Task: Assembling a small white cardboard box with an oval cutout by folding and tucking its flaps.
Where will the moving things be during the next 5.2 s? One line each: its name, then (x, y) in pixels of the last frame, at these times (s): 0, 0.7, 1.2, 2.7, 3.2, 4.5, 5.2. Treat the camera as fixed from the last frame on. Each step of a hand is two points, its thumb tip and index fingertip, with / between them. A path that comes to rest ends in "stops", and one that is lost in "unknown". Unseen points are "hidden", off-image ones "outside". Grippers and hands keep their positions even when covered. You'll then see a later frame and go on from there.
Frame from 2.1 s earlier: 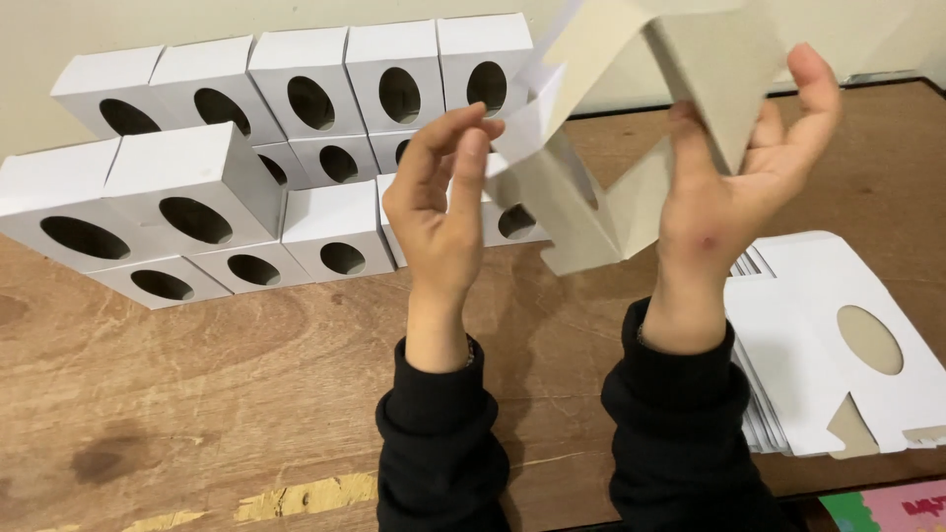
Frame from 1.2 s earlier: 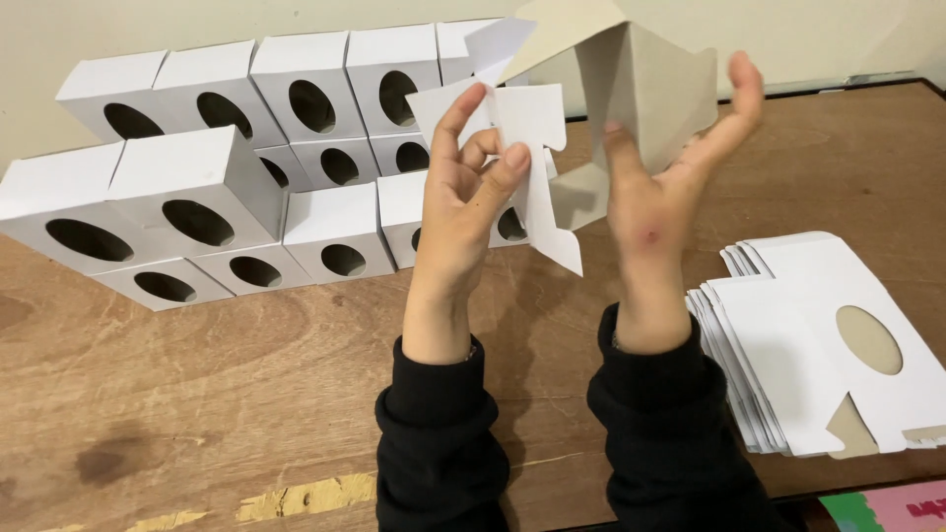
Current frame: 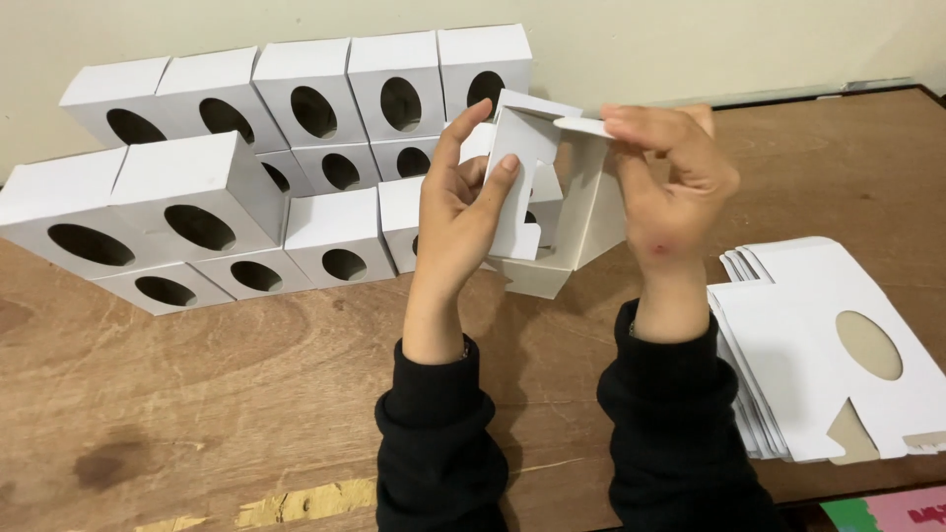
white cardboard box with oval cutout: (550, 185) (519, 170) (511, 156) (530, 166) (543, 167) (549, 198) (536, 193)
left hand: (510, 160)/(493, 104) (504, 147)/(472, 99) (480, 157)/(450, 119) (509, 163)/(475, 132) (528, 172)/(487, 132) (564, 220)/(538, 144) (562, 222)/(540, 148)
right hand: (619, 127)/(609, 129) (566, 147)/(596, 113) (555, 156)/(595, 103) (554, 164)/(599, 103) (563, 165)/(598, 117) (560, 159)/(566, 149) (548, 157)/(550, 148)

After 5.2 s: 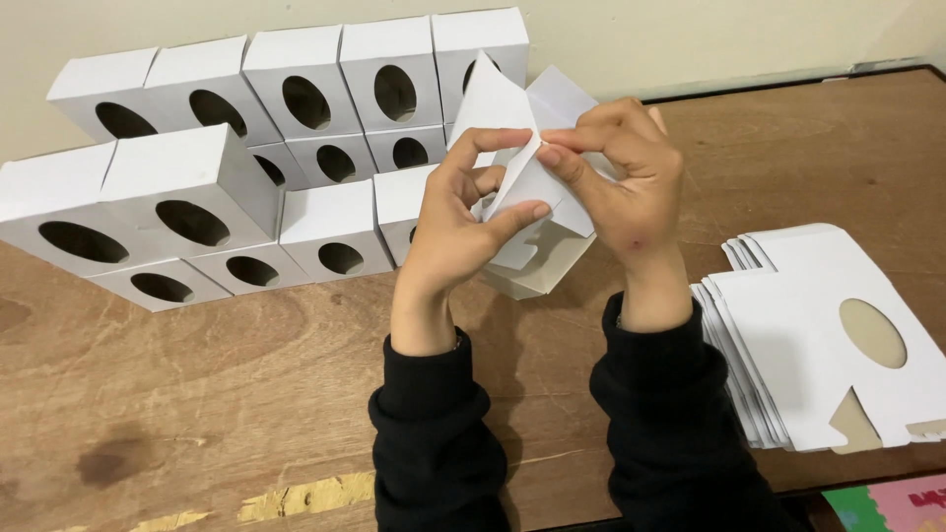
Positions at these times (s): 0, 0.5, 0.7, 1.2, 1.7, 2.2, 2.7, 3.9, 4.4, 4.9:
white cardboard box with oval cutout: (532, 185) (528, 182) (527, 186) (489, 156) (480, 141) (492, 114) (497, 122) (487, 145) (491, 147) (501, 148)
left hand: (559, 215)/(535, 138) (513, 187)/(484, 124) (515, 186)/(485, 123) (457, 147)/(412, 93) (449, 140)/(432, 99) (477, 146)/(451, 85) (506, 199)/(460, 95) (471, 165)/(459, 109) (477, 167)/(463, 109) (514, 211)/(486, 119)
right hand: (544, 147)/(546, 138) (565, 147)/(561, 137) (565, 138)/(560, 142) (618, 120)/(596, 99) (557, 193)/(527, 175) (543, 166)/(567, 101) (508, 221)/(517, 170) (498, 232)/(513, 182) (505, 238)/(513, 181) (515, 227)/(523, 165)

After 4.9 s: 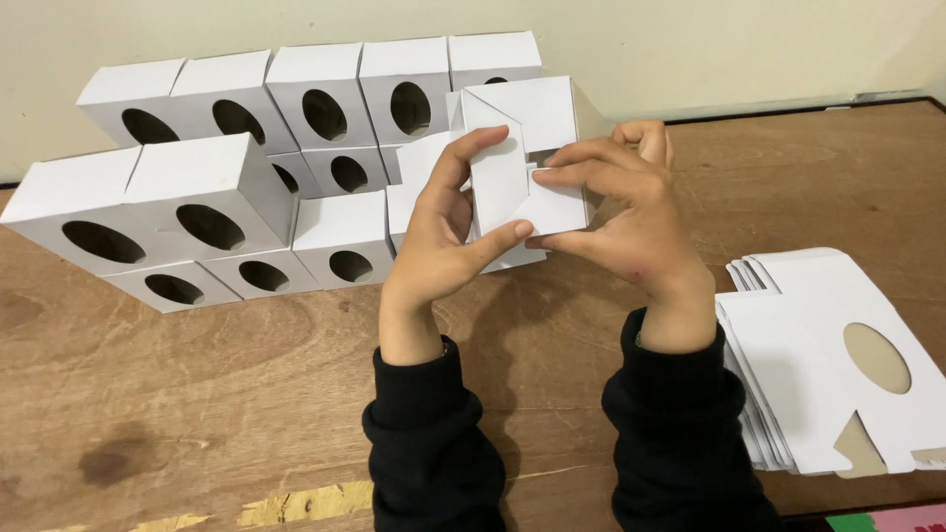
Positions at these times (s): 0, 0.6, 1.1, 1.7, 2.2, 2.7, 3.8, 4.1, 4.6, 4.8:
white cardboard box with oval cutout: (517, 163) (505, 157) (509, 160) (508, 155) (522, 161) (515, 164) (493, 162) (507, 160) (527, 164) (520, 161)
left hand: (528, 222)/(504, 135) (513, 206)/(510, 157) (506, 205)/(476, 136) (514, 205)/(482, 126) (501, 176)/(492, 123) (495, 169)/(490, 123) (482, 214)/(424, 113) (502, 230)/(429, 110) (510, 171)/(468, 99) (498, 168)/(455, 97)
right hand: (527, 239)/(537, 179) (543, 213)/(554, 187) (548, 223)/(563, 213) (537, 223)/(546, 220) (537, 217)/(539, 227) (509, 231)/(520, 238) (540, 237)/(548, 181) (585, 163)/(614, 101) (573, 180)/(600, 123) (602, 182)/(579, 130)

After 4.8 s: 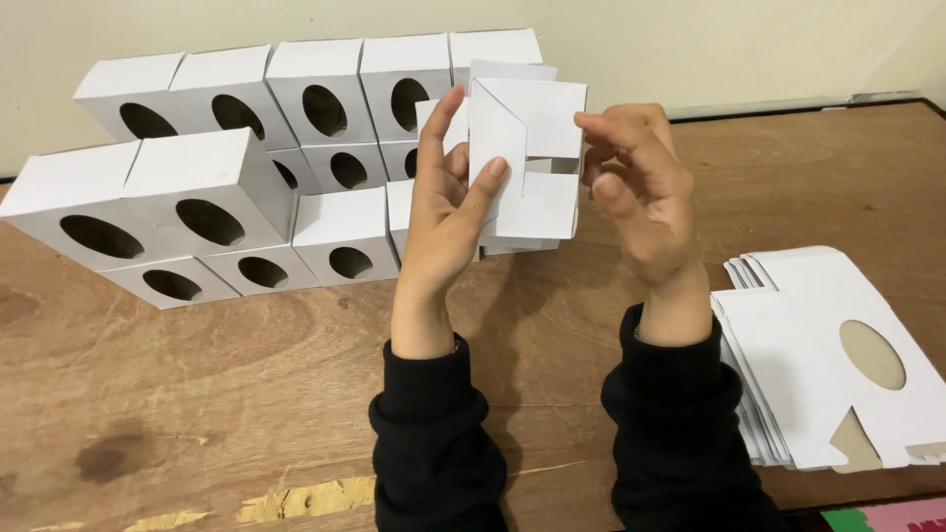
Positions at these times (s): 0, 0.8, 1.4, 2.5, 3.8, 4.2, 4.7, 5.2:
white cardboard box with oval cutout: (522, 157) (530, 156) (530, 160) (540, 161) (553, 171) (547, 166) (542, 164) (551, 145)
left hand: (500, 163)/(457, 92) (518, 174)/(476, 153) (504, 176)/(468, 156) (526, 176)/(489, 146) (559, 207)/(507, 132) (542, 192)/(484, 120) (534, 185)/(474, 114) (536, 160)/(481, 116)
right hand: (603, 177)/(581, 126) (552, 176)/(582, 132) (557, 168)/(576, 126) (543, 180)/(565, 130) (632, 124)/(626, 185) (619, 123)/(608, 183) (617, 130)/(606, 181) (620, 121)/(610, 183)

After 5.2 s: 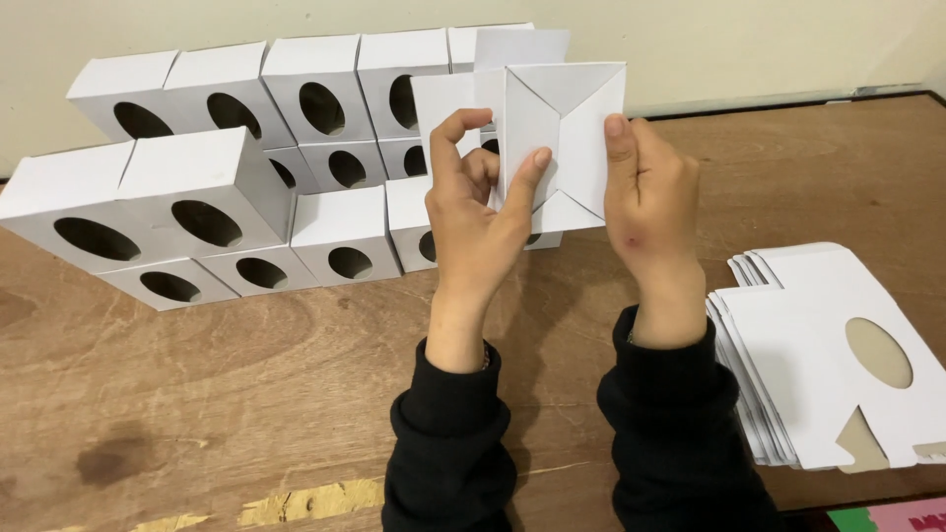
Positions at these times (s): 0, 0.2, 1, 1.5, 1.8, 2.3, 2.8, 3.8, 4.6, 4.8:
white cardboard box with oval cutout: (554, 143) (549, 148) (541, 145) (502, 139) (483, 128) (479, 124) (496, 124) (576, 96) (567, 99) (547, 112)
left hand: (539, 159)/(483, 115) (530, 156)/(492, 123) (535, 155)/(482, 121) (497, 143)/(446, 116) (485, 140)/(427, 115) (477, 137)/(412, 114) (504, 139)/(434, 105) (555, 199)/(524, 107) (555, 218)/(469, 105) (521, 196)/(443, 119)
right hand: (625, 118)/(614, 181) (616, 119)/(607, 180) (619, 122)/(598, 184) (561, 137)/(583, 203) (548, 150)/(572, 207) (547, 154)/(564, 197) (571, 154)/(605, 198) (683, 106)/(605, 100) (573, 185)/(697, 69) (623, 171)/(679, 81)

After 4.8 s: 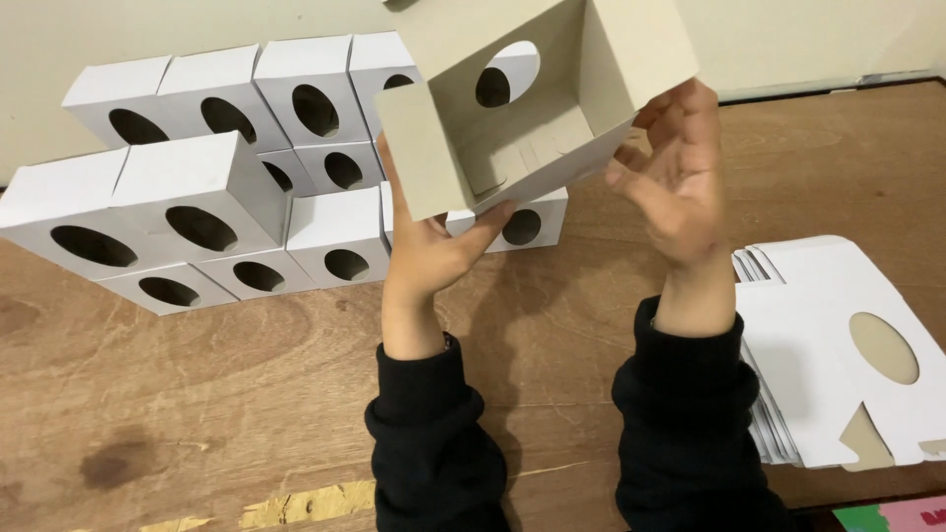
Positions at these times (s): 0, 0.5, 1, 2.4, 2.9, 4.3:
white cardboard box with oval cutout: (532, 111) (549, 156) (539, 165) (540, 165) (526, 167) (526, 173)
left hand: (507, 196)/(426, 120) (518, 229)/(453, 132) (498, 237)/(463, 132) (494, 224)/(492, 127) (478, 237)/(471, 124) (490, 232)/(494, 146)
right hand: (612, 169)/(664, 76) (698, 120)/(655, 117) (594, 146)/(612, 134) (621, 117)/(633, 125) (596, 130)/(602, 184) (587, 149)/(622, 187)

